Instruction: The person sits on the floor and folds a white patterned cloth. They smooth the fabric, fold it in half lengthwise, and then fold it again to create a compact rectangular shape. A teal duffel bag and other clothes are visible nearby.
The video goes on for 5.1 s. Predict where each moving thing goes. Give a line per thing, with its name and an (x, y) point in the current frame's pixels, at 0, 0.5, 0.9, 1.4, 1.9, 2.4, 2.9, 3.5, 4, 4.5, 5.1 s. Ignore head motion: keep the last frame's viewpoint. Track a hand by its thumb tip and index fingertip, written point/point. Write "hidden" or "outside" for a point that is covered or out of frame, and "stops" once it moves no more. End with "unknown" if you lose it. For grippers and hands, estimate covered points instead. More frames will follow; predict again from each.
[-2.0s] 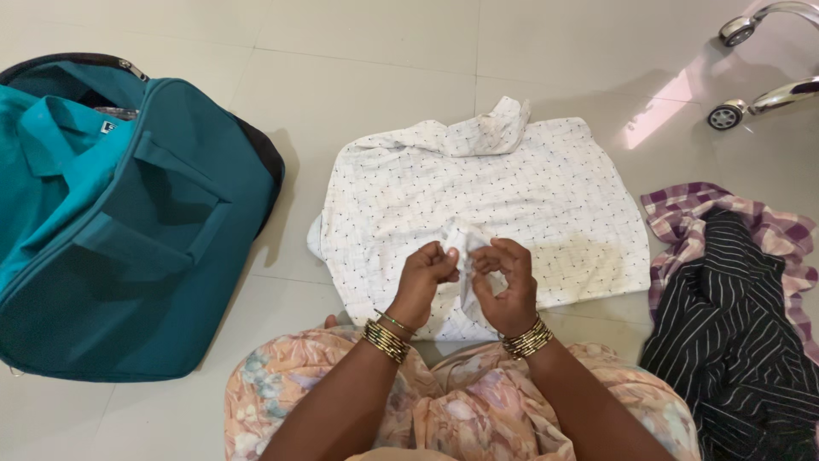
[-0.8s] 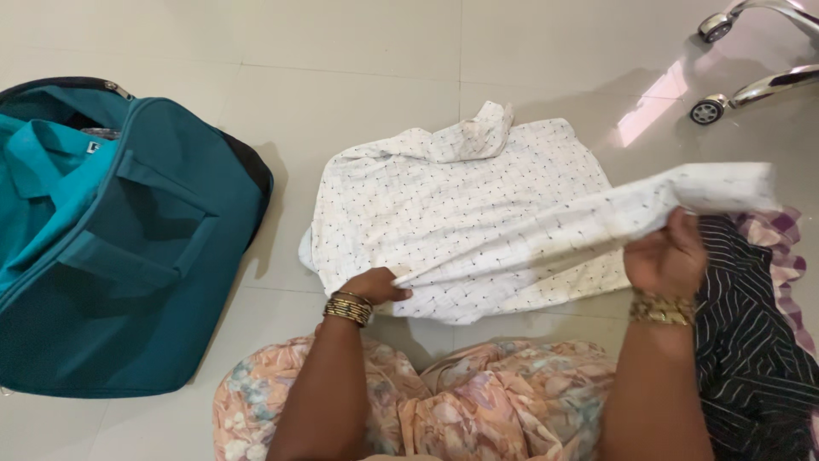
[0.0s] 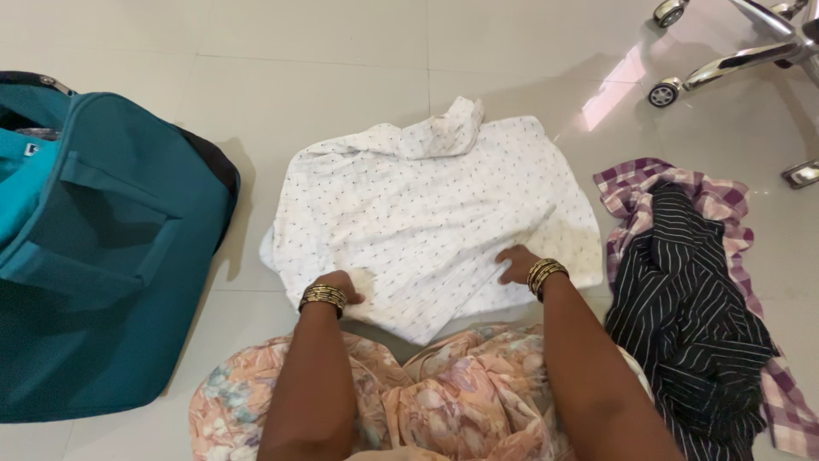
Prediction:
white patterned shirt: (433, 224) (429, 239) (420, 236) (423, 228) (398, 236) (413, 240) (418, 235) stops
left hand: (363, 300)/(343, 293) (388, 291)/(373, 275) (404, 287)/(390, 262) (415, 286)/(403, 261) (392, 217)/(387, 205) (404, 230)/(404, 231) (398, 226)/(397, 227) (413, 235)/(403, 211) (413, 232)/(408, 223) (423, 245)/(419, 233) (427, 242)/(419, 229)
right hand: (500, 283)/(499, 262) (510, 257)/(523, 239) (485, 204)/(497, 189) (458, 134)/(467, 140) (443, 240)/(434, 230) (443, 228)/(451, 217) (453, 226)/(458, 216) (428, 235)/(432, 221) (438, 230)/(444, 218) (435, 234)/(442, 217) (442, 238)/(438, 226)

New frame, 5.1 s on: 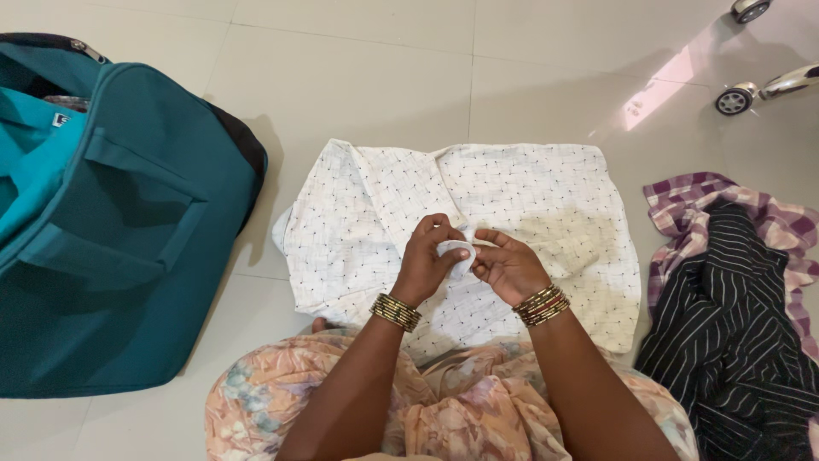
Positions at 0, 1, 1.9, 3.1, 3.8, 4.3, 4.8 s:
left hand: (469, 255)/(461, 240) (462, 245)/(461, 248) (466, 251)/(465, 252) (454, 251)/(455, 245) stops
right hand: (482, 250)/(478, 236) (473, 250)/(482, 234) (479, 248)/(489, 232) (473, 247)/(484, 225) (465, 257)/(474, 224) (469, 254)/(476, 224) (459, 260)/(469, 227)

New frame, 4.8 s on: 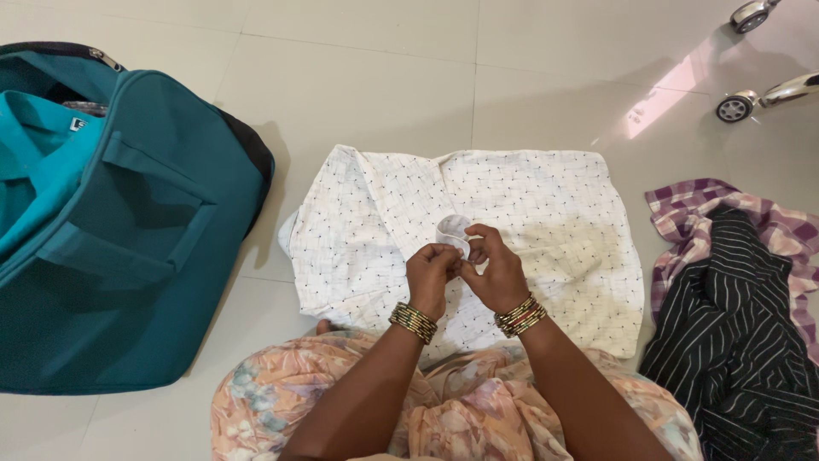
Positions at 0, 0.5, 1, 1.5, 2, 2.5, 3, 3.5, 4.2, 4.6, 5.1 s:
left hand: (457, 251)/(454, 253) (459, 244)/(456, 250) (474, 249)/(463, 242) (459, 244)/(463, 243) (461, 248)/(466, 248) (459, 252)/(454, 261) (463, 258)/(458, 254) (467, 260)/(463, 250) (460, 254)/(463, 247) stops
right hand: (461, 262)/(471, 229) (469, 258)/(485, 221) (470, 250)/(494, 216) (475, 252)/(491, 219) (473, 249)/(498, 217) (475, 250)/(502, 221) (475, 250)/(503, 225) (479, 253)/(503, 227) (477, 253)/(492, 218) (470, 261)/(488, 216) (464, 265)/(473, 222)

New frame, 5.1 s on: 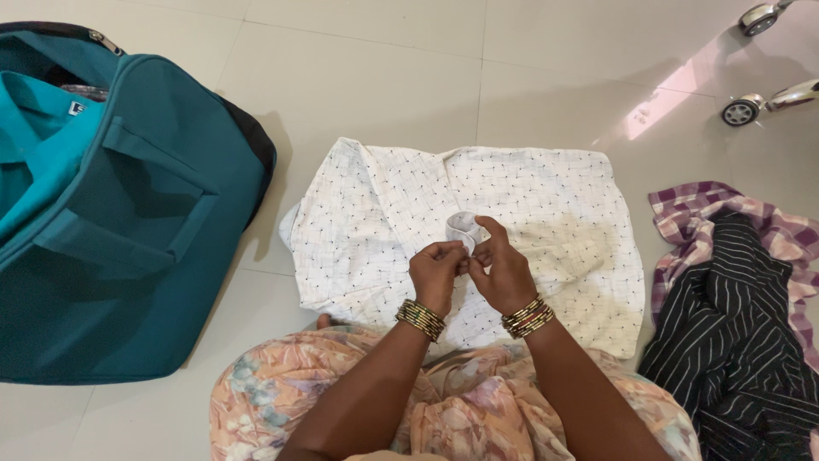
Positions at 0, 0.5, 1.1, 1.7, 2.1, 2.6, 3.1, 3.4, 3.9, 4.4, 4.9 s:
white patterned shirt: (463, 242) (462, 242) (463, 245) (462, 246) (462, 244) (460, 244) (457, 245) (443, 244) (458, 245) (465, 247) (457, 228)
left hand: (462, 249)/(463, 245) (463, 248)/(464, 247) (472, 251)/(467, 239) (470, 249)/(462, 241) (469, 243)/(464, 234) (458, 243)/(453, 237) (463, 251)/(457, 245) (460, 252)/(455, 248) (463, 253)/(458, 248) (461, 252)/(456, 249) (463, 236)/(466, 228)
right hand: (470, 261)/(480, 218) (474, 257)/(485, 222) (486, 245)/(501, 220) (479, 246)/(492, 226) (660, 208)/(691, 211) (572, 215)/(586, 209) (550, 151)/(557, 157) (566, 106)/(558, 100) (711, 220)/(666, 223) (564, 204)/(606, 214) (620, 127)/(648, 116)

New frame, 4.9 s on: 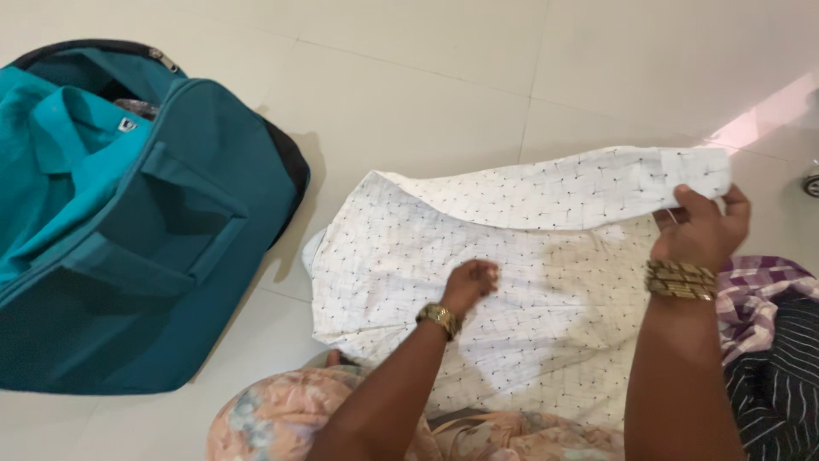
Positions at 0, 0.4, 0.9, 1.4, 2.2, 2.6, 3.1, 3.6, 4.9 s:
white patterned shirt: (489, 282) (501, 291) (490, 291) (492, 285) (487, 290) (478, 287) (489, 282) (486, 279) (506, 275)
left hand: (492, 277)/(495, 269) (414, 196)/(433, 190) (391, 200)/(425, 189) (396, 191)/(409, 190) (430, 260)/(427, 252) (439, 349)/(431, 289) (452, 331)/(422, 265) (455, 332)/(429, 263) (420, 252)/(402, 226)
right hand: (684, 191)/(718, 182) (708, 246)/(736, 217) (637, 277)/(670, 260) (636, 265)/(667, 260) (605, 329)/(621, 323) (635, 313)/(649, 306) (482, 293)/(495, 262) (529, 279)/(551, 254) (586, 270)/(620, 260)

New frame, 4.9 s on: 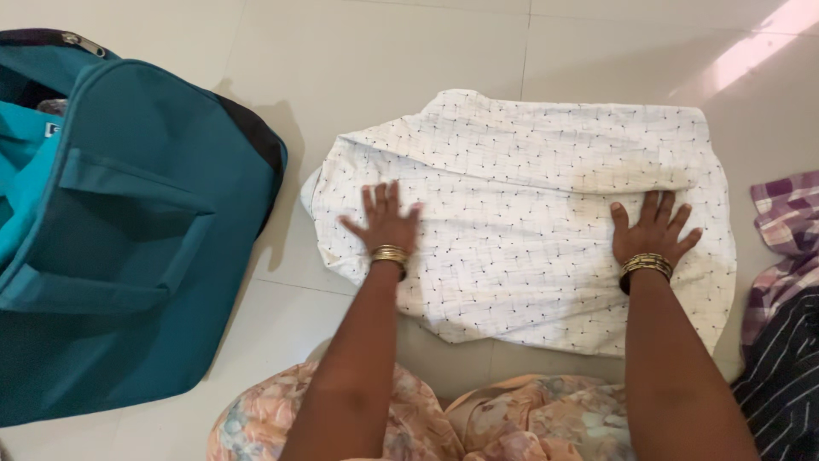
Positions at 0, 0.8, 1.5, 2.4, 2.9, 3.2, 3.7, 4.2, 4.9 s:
white patterned shirt: (518, 224) (517, 216) (507, 206) (501, 202) (509, 205) (494, 212) (498, 212) (496, 238) (491, 214)
left hand: (420, 209)/(398, 182) (464, 236)/(437, 198) (494, 256)/(472, 212) (467, 259)/(454, 215) (335, 263)/(323, 251) (346, 262)/(327, 232) (343, 260)/(329, 244) (322, 260)/(313, 267) (351, 254)/(333, 238)
right hand: (615, 205)/(657, 189) (617, 203)/(658, 185) (649, 198)/(671, 178) (659, 293)/(687, 254) (646, 306)/(674, 285) (683, 323)/(696, 344) (675, 324)/(704, 342) (740, 313)/(740, 319) (690, 239)/(701, 238)

